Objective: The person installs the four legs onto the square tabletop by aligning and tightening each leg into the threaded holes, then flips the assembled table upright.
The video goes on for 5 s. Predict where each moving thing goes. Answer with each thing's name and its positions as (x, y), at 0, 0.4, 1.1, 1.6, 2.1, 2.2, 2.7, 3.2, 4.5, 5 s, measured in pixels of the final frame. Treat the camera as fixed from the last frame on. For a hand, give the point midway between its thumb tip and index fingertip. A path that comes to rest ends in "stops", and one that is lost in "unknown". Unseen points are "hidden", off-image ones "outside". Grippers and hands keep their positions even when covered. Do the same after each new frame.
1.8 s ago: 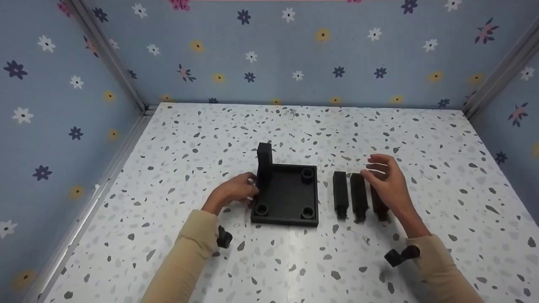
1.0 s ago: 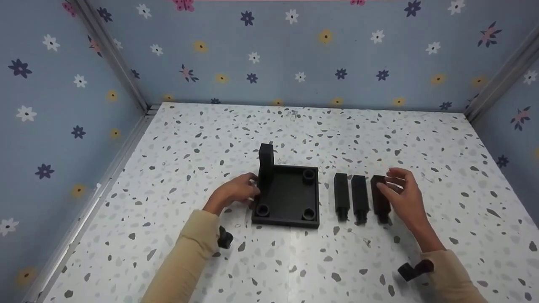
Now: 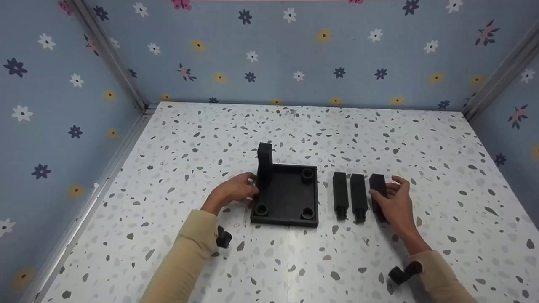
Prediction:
black square table leg: (379, 196) (382, 195) (385, 188) (382, 179) (372, 170) (369, 169) (359, 162) (346, 159) (316, 158) (311, 158)
right hand: (377, 179) (384, 175) (384, 168) (382, 160) (373, 152) (370, 152) (360, 147) (347, 145) (318, 146) (311, 146)

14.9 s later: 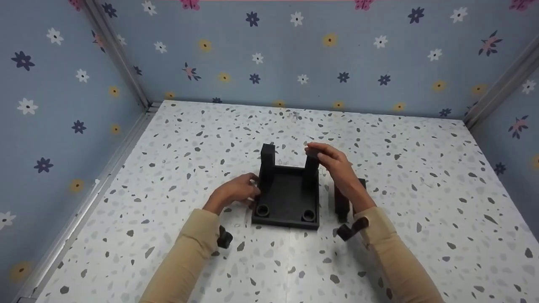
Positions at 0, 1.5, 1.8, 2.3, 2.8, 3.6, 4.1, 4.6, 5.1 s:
right hand: (307, 146) (308, 149) (308, 148) (307, 148) (310, 148) (346, 154) (355, 160) (364, 164) (360, 172)

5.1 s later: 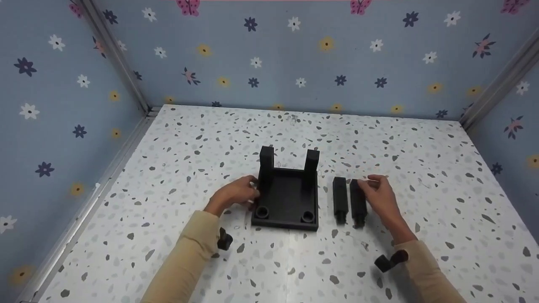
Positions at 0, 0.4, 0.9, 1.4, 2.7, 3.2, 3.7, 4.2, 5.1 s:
black square table leg: (358, 203) (358, 203) (360, 202) (359, 197) (342, 183) (328, 180) (312, 181) (292, 183) (263, 191)
right hand: (358, 173) (354, 177) (355, 177) (358, 171) (344, 156) (331, 153) (315, 154) (295, 159) (264, 172)

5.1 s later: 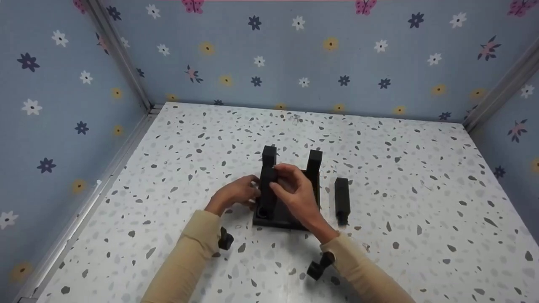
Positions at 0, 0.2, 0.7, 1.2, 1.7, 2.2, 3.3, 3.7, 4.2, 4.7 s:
black square table leg: (268, 191) (264, 193) (261, 198) stops
right hand: (267, 172) (264, 173) (258, 182) (259, 186) (260, 182) (252, 179) (258, 178) (254, 180) (257, 184) (260, 178)

